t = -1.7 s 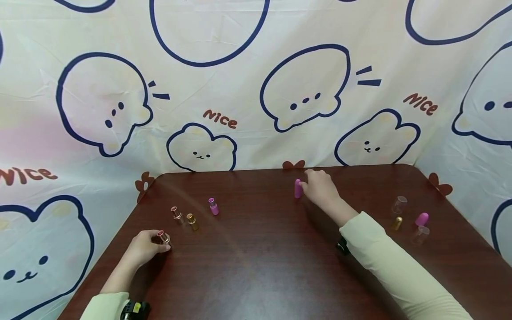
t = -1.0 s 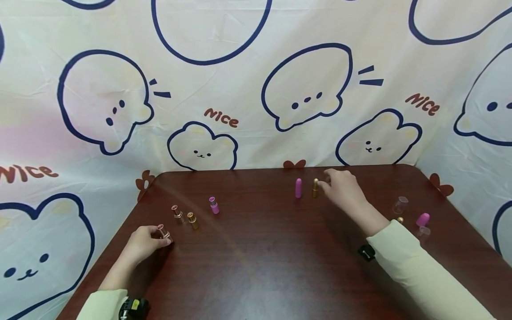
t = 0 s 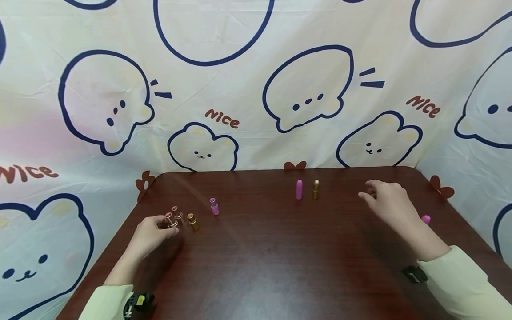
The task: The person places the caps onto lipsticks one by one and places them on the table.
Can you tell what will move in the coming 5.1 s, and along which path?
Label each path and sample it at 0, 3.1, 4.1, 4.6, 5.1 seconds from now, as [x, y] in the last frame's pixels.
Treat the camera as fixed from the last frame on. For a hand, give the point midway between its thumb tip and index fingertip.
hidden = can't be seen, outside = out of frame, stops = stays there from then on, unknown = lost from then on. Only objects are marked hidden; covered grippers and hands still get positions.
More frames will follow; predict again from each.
rose-gold lipstick tube: [171, 220] [226, 203] [239, 199] [246, 196] [254, 195]
clear lipstick cap: hidden [422, 223] [358, 198] [339, 195] [319, 194]
left hand: [170, 228] [222, 211] [234, 205] [239, 203] [247, 201]
right hand: [358, 191] [422, 225] [357, 200] [336, 196] [314, 196]

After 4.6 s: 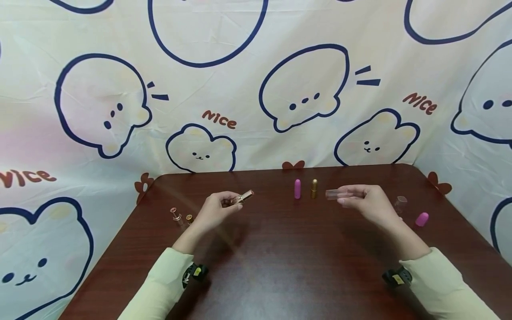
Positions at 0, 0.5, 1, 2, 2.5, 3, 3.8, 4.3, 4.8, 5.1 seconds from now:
rose-gold lipstick tube: [244, 196] [252, 195] [258, 196] [269, 198] [274, 199] [277, 200] [277, 201] [280, 199] [290, 194] [299, 188]
clear lipstick cap: [335, 194] [316, 194] [306, 194] [293, 197] [289, 198] [288, 199] [287, 200] [290, 197] [299, 191] [306, 186]
left hand: [237, 203] [245, 201] [252, 201] [262, 201] [267, 202] [271, 203] [272, 204] [267, 204] [252, 209] [240, 214]
right hand: [333, 195] [312, 195] [300, 195] [287, 199] [284, 201] [282, 202] [282, 202] [285, 199] [296, 193] [304, 187]

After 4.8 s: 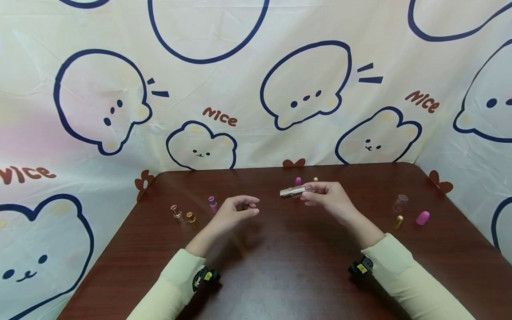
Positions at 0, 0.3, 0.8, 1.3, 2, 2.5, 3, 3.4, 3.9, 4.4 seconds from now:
rose-gold lipstick tube: [291, 192] [299, 187] [310, 184] [318, 187] [325, 191] stops
clear lipstick cap: [300, 189] [307, 184] [316, 183] [323, 185] stops
left hand: [253, 207] [240, 212] [218, 216] [192, 217] [178, 223] [181, 220] [185, 220] [188, 221] stops
right hand: [297, 191] [305, 185] [315, 182] [321, 185] [324, 189] [322, 191] [320, 191] [319, 190] [319, 191] [328, 193]

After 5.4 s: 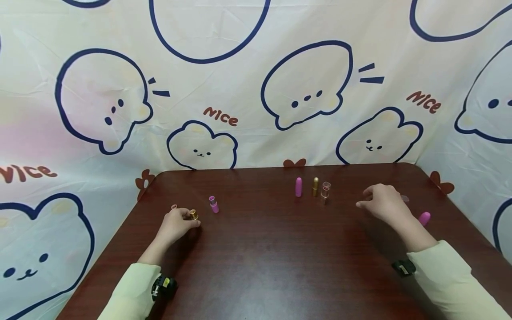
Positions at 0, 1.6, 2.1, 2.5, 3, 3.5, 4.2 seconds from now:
gold lipstick tube: [194, 216] [201, 210] [208, 205] [212, 203] [219, 198] [231, 194] [241, 192]
gold lipstick cap: [399, 221] [399, 221] [399, 221] [398, 222] [388, 213] [364, 204] [337, 197]
left hand: [191, 222] [198, 216] [204, 212] [208, 209] [215, 204] [226, 198] [236, 195]

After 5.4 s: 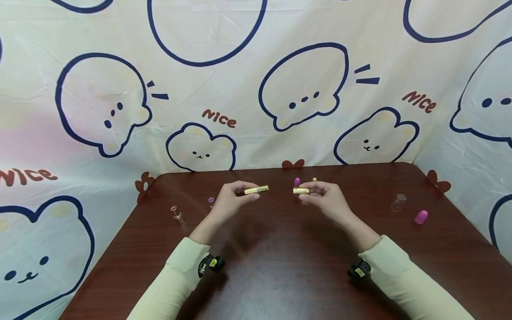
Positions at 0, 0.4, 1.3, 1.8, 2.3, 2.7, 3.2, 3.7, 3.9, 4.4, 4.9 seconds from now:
gold lipstick tube: [257, 189] [262, 191] [270, 193] [271, 194] [271, 195] [271, 196] [270, 197] [272, 194] [276, 191] [287, 191] [292, 195]
gold lipstick cap: [301, 191] [298, 190] [291, 193] [287, 194] [286, 195] [285, 196] [284, 196] [286, 191] [291, 188] [297, 187] [299, 189]
left hand: [253, 193] [259, 194] [268, 195] [271, 196] [271, 197] [272, 197] [270, 198] [260, 200] [252, 202] [229, 209] [213, 213]
right hand: [295, 192] [290, 191] [284, 193] [280, 195] [278, 196] [278, 197] [276, 197] [279, 192] [283, 189] [289, 188] [292, 191]

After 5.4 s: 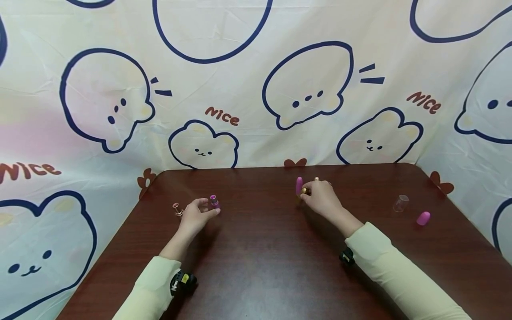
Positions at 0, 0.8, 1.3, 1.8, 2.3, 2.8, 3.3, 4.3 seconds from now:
right hand: [296, 194] [298, 195] [297, 195] [297, 196] [299, 196] [303, 191] [320, 188] [357, 186]

